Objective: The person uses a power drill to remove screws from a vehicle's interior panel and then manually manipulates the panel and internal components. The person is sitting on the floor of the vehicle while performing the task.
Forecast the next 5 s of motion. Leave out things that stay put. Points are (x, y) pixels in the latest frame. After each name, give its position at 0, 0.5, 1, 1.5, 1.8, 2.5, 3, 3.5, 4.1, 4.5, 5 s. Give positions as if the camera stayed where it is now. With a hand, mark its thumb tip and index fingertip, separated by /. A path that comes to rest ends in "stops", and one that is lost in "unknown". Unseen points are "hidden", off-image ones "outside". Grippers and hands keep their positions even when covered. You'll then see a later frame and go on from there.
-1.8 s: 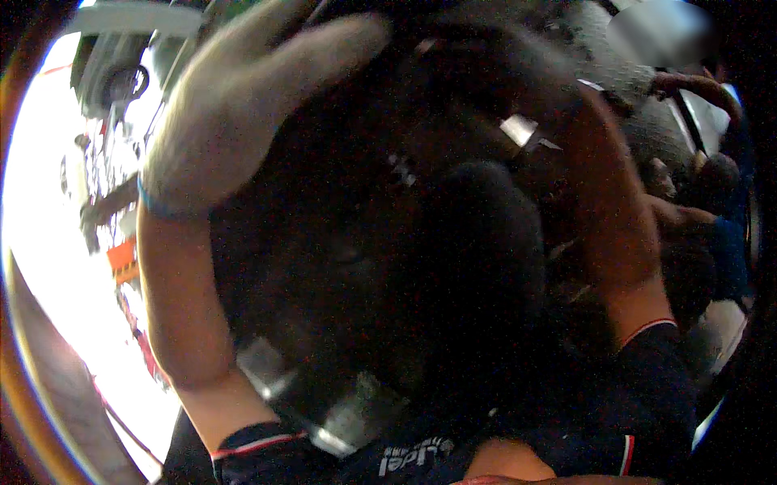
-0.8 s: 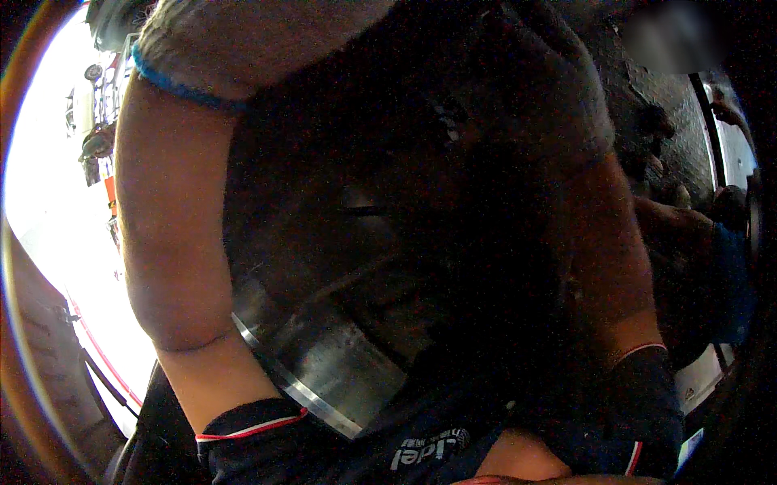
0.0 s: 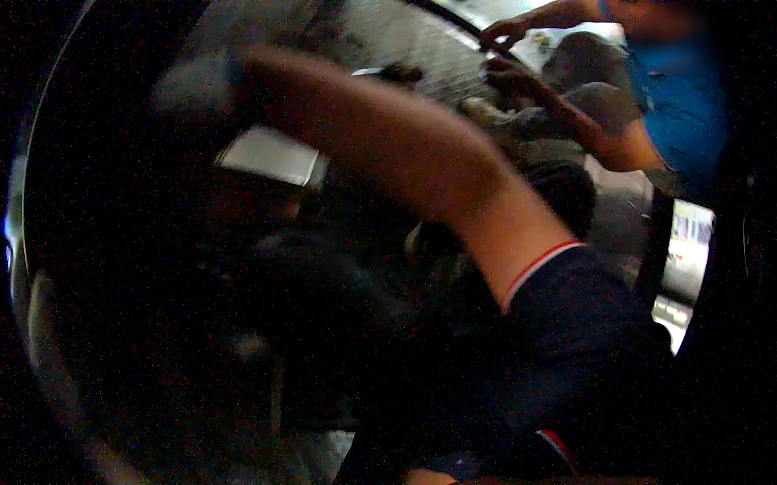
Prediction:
metal combination wrench: hidden hidden (116, 307) (122, 250) (131, 208) (116, 270) (154, 191) (136, 267) (130, 266) (151, 229) (148, 264)
left hand: (45, 305)/(39, 249) (57, 299)/(55, 229) (54, 378)/(45, 297) (54, 346)/(48, 265) (55, 343)/(46, 262) (48, 344)/(53, 280) (54, 340)/(53, 273) (51, 338)/(54, 275) (51, 343)/(49, 260) (50, 341)/(51, 276) (74, 335)/(45, 276)
right hand: (190, 204)/(179, 188) (135, 222)/(133, 206) (119, 318)/(110, 245) (148, 233)/(137, 219) (120, 241)/(114, 224) (136, 314)/(120, 242) (168, 222)/(153, 199) (155, 304)/(126, 241) (157, 288)/(133, 231) (177, 277)/(151, 234) (142, 307)/(139, 284)

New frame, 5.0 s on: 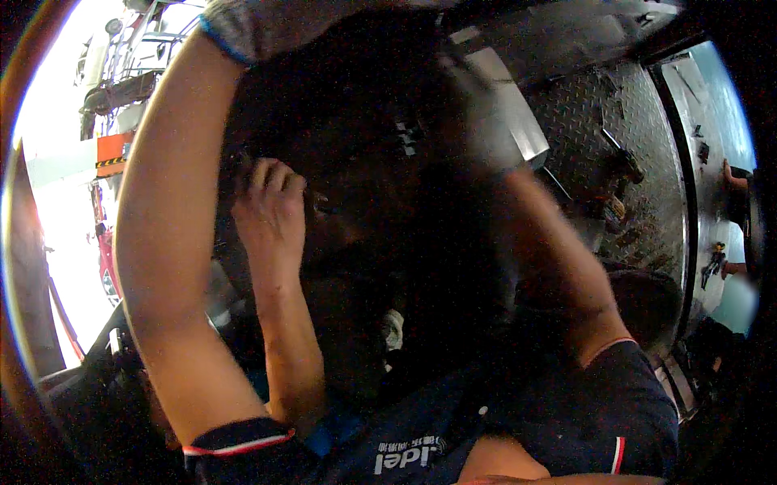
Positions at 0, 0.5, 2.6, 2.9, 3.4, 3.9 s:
metal combination wrench: (444, 58) (445, 52) (426, 47) (442, 65) (407, 28) (535, 136)
left hand: (426, 5)/outside outside outside (458, 6)/outside outside (381, 2)/outside
right hand: (412, 69)/(410, 60) (448, 84)/(428, 81) (433, 96)/(413, 85) (449, 111)/(421, 82) (364, 91)/(359, 79) (525, 163)/(518, 162)

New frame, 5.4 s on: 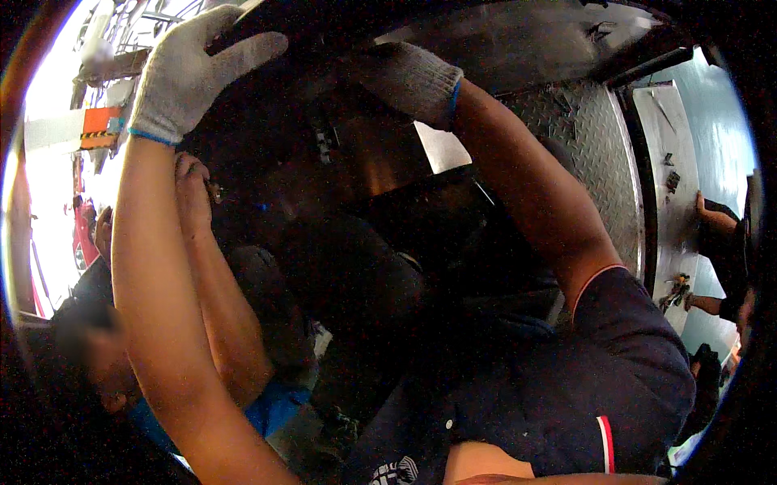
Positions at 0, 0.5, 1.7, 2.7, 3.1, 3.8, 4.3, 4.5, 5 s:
metal combination wrench: (346, 70) (296, 82) (301, 78) (323, 89) (316, 87) (355, 86) (305, 92) (305, 103) (359, 87)
left hand: (275, 40)/(260, 34) (281, 44)/(266, 23) (283, 43)/(265, 30) (281, 41)/(260, 29) (281, 43)/(257, 33) (286, 40)/(259, 36) (291, 41)/(253, 38) stops
right hand: (345, 72)/(355, 86) (274, 106)/(274, 116) (271, 107)/(275, 109) (303, 111)/(299, 124) (299, 108)/(298, 109) (345, 100)/(329, 93) (286, 112)/(288, 114) (280, 137)/(284, 132) (364, 112)/(348, 100)

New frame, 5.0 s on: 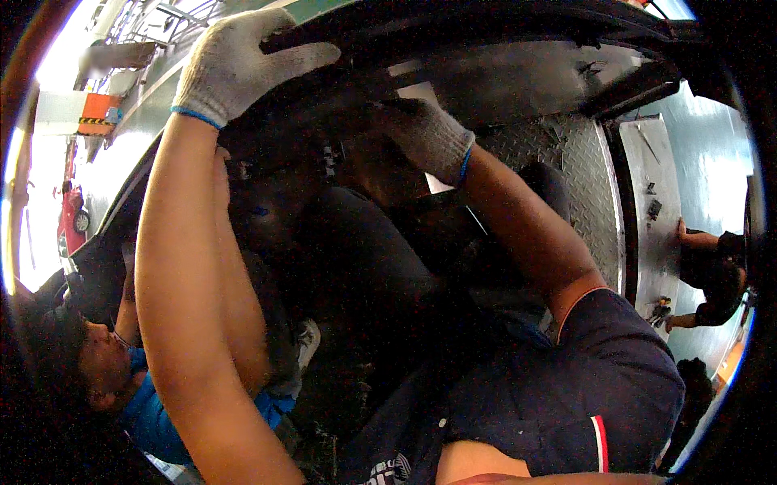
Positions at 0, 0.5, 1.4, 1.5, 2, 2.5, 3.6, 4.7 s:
metal combination wrench: (374, 104) (336, 118) (314, 102) (326, 116) (371, 99) (348, 103) (326, 92) (327, 86)
right hand: (376, 128)/(361, 115) (327, 165)/(317, 153) (293, 146)/(286, 127) (307, 161)/(299, 141) (362, 113)/(352, 107) (326, 133)/(321, 136) (314, 104)/(304, 106) (309, 106)/(308, 95)

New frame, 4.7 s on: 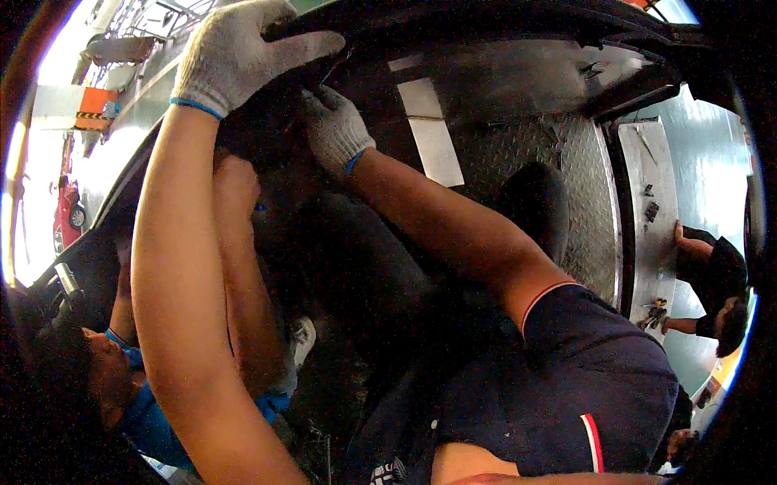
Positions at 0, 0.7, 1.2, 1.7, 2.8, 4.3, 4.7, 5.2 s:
metal combination wrench: (322, 84) (364, 91) (310, 85) (353, 79) (323, 96) (324, 106) (326, 98) (336, 87)
left hand: (338, 43)/(293, 31) (327, 46)/(297, 34) (312, 42)/(287, 30) (306, 46)/(280, 30) (312, 45)/(287, 30) (312, 49)/(280, 36) (318, 47)/(285, 33) (323, 50)/(283, 35)
right hand: (304, 104)/(303, 93) (365, 110)/(353, 102) (296, 102)/(292, 105) (332, 109)/(327, 101) (300, 114)/(297, 118) (298, 135)/(297, 134) (315, 115)/(312, 108) (370, 88)/(351, 76)

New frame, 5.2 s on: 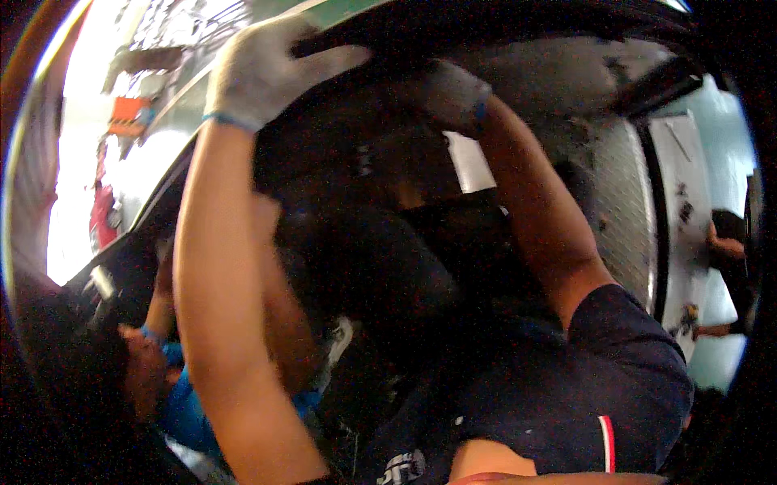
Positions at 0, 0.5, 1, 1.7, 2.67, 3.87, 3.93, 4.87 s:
metal combination wrench: (378, 89) (387, 80) (411, 81) hidden (396, 95) (365, 92) (374, 100) (399, 97)
left hand: (362, 56)/(324, 41) (381, 55)/(330, 36) (358, 52)/(320, 41) (348, 51)/(319, 40) (372, 52)/(330, 40) (362, 52)/(324, 37) stops
right hand: (411, 91)/(392, 80) (383, 110)/(370, 95) (395, 90)/(387, 85) (383, 104)/(372, 84) (403, 109)/(390, 96) (353, 110)/(347, 99) (360, 120)/(353, 107) (380, 97)/(379, 83)

